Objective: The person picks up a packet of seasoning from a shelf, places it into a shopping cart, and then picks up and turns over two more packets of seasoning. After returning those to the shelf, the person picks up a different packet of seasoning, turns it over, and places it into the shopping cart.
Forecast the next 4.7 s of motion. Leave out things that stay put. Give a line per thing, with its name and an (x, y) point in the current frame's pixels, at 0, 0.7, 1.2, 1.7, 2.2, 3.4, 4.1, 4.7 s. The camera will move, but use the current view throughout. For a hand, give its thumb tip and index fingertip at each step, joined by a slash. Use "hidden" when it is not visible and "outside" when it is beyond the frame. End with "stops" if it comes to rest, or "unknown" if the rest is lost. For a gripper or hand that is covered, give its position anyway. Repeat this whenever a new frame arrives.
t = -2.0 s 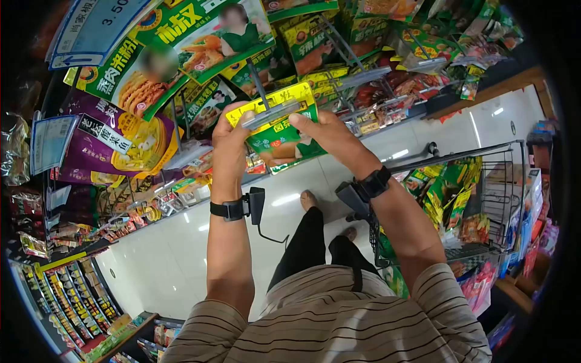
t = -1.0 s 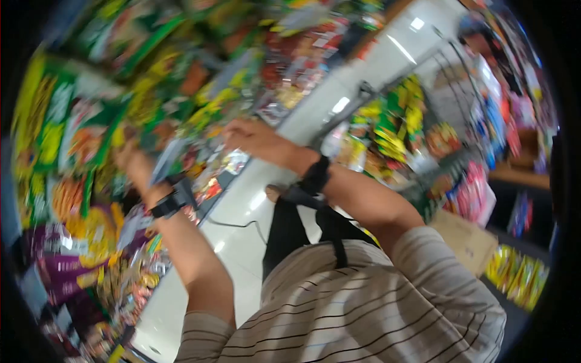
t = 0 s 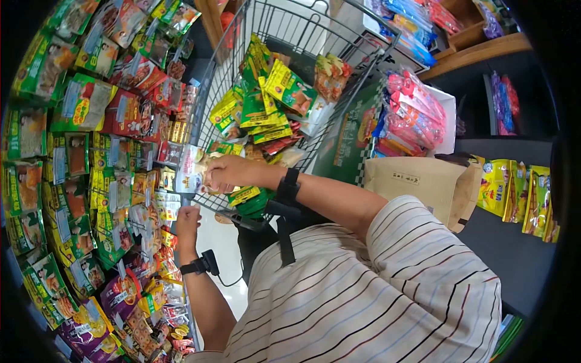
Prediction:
white fried-pork coating mix packet: (315, 116) (315, 116) (315, 116) (315, 116) (308, 129) (245, 301) (138, 362) outside
left hand: (196, 207)/(195, 211) (229, 206)/(222, 211) (231, 207)/(224, 210) (237, 206)/(232, 207) (236, 204)/(232, 207) (226, 226)/(218, 211) (125, 318)/(121, 294) (145, 337)/(140, 319)
right hand: (210, 178)/(209, 182) (266, 122)/(265, 127) (298, 101)/(296, 98) (314, 125)/(311, 115) (309, 116)/(305, 112) (234, 230)/(215, 219) (155, 293)/(148, 277) (153, 322)/(150, 314)

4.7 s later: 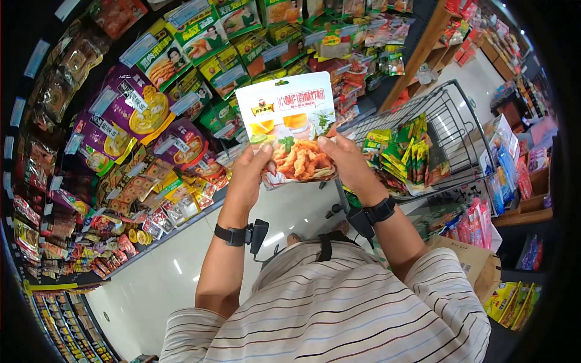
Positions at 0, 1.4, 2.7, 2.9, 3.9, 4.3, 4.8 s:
white fried-pork coating mix packet: (290, 130) (277, 198) (313, 230) (319, 231) (309, 228) (302, 233) (299, 235)
left hand: (267, 146)/(273, 139) (274, 211)/(276, 203) (301, 244)/(300, 237) (302, 244)/(302, 239) (293, 243)/(293, 238) (292, 247)/(292, 242) (292, 249)/(291, 245)
right hand: (322, 140)/(315, 139) (299, 200)/(292, 196) (328, 234)/(321, 226) (332, 234)/(325, 226) (326, 232)/(322, 228) (322, 234)/(318, 229) (318, 236)/(314, 232)

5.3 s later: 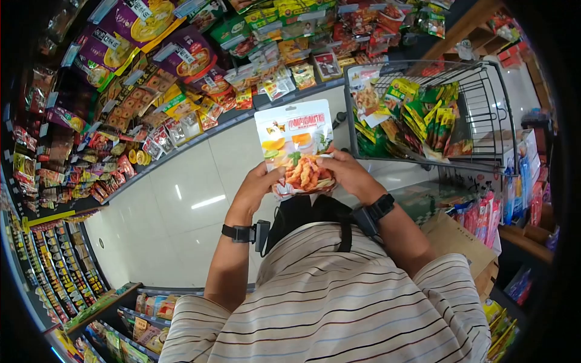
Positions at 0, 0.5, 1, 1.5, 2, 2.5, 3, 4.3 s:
white fried-pork coating mix packet: (297, 149) (298, 148) (297, 147) (298, 146) (297, 146) (295, 139) (294, 134) (284, 116)
left hand: (285, 168)/(285, 165) (283, 165)/(286, 161) (282, 165)/(284, 160) (283, 165)/(285, 162) (283, 164)/(284, 161) (280, 154)/(283, 153) (279, 144)/(282, 144) (270, 127)/(273, 128)
right hand: (320, 159)/(314, 156) (324, 156)/(316, 151) (324, 155)/(316, 151) (324, 155)/(316, 150) (323, 154)/(317, 149) (319, 143)/(311, 142) (316, 140)/(310, 137) (302, 119)/(297, 119)

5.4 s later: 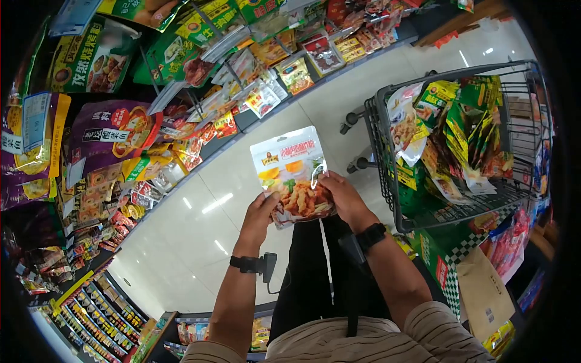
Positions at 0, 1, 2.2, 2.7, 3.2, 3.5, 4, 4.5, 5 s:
white fried-pork coating mix packet: (293, 176) (292, 163) (304, 172) (303, 174) (303, 174) (304, 176) (307, 177) (310, 174) (321, 178)
white fried-pork coating mix packet: hidden hidden hidden (243, 92) (250, 95) (251, 101) (251, 103) (258, 125) (274, 138)
left hand: (277, 194)/(280, 190) (278, 178)/(281, 177) (227, 82)/(225, 76) (231, 88)/(231, 86) (231, 96)/(233, 95) (232, 104)/(234, 103) (233, 109)/(232, 108) (244, 120)/(243, 121) (247, 136)/(253, 135)
right hand: (321, 178)/(314, 177) (316, 162)/(310, 162) (321, 180)/(318, 176) (320, 182)/(317, 178) (320, 183)/(317, 180) (321, 186)/(319, 183) (325, 185)/(323, 185) (327, 182)/(324, 179) (339, 186)/(336, 180)

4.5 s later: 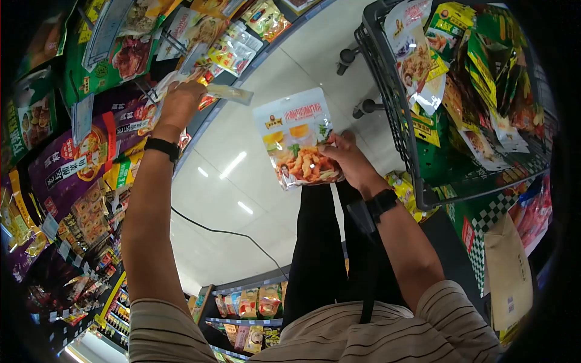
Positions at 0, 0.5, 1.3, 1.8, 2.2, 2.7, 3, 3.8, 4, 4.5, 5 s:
white fried-pork coating mix packet: (298, 139) (313, 141) (294, 137) (283, 137) (255, 150) (262, 150) (269, 141) (276, 132) (274, 130) (268, 127) (266, 127)
white fried-pork coating mix packet: (221, 92) (236, 106) (261, 209) (266, 185) (233, 181) (238, 181) (243, 170) (249, 157) (245, 155) (240, 153) (237, 150)
left hand: (202, 92)/(202, 93) (199, 115)/(209, 111) (203, 202)/(220, 197) (219, 166)/(227, 164) (169, 151)/(181, 150) (150, 106)/(142, 93) (148, 95)/(149, 94) (147, 97)/(149, 97) (147, 97)/(149, 96) (156, 129)/(152, 119) (214, 154)/(217, 151)
right hand: (321, 146)/(317, 142) (337, 150)/(333, 141) (318, 170)/(312, 162) (301, 162)/(290, 165) (255, 175)/(255, 173) (261, 177)/(261, 178) (266, 168)/(264, 168) (271, 155)/(268, 155) (267, 152)/(265, 152) (261, 151)/(257, 150) (259, 148)/(255, 148)

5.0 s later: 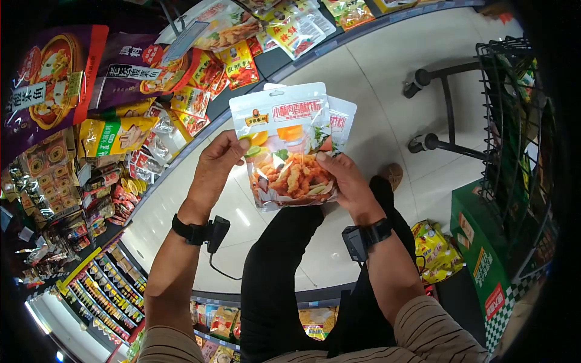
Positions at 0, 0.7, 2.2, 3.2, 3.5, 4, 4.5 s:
white fried-pork coating mix packet: (340, 125) (332, 124) (310, 129) (312, 127) (313, 126) (316, 125) (307, 141)
white fried-pork coating mix packet: (285, 147) (263, 142) (202, 51) (214, 36) (213, 31) stops
left hand: (246, 143)/(251, 141) (241, 151)/(249, 149) (181, 65)/(188, 64) (190, 55)/(196, 50) (187, 58)/(189, 49) (181, 49)/(187, 47) (271, 124)/(276, 129)
right hand: (321, 154)/(310, 153) (327, 147)/(313, 147) (329, 141)/(320, 146) (331, 137)/(321, 140) (332, 137)/(321, 138) (335, 135)/(323, 139) (332, 143)/(317, 148)

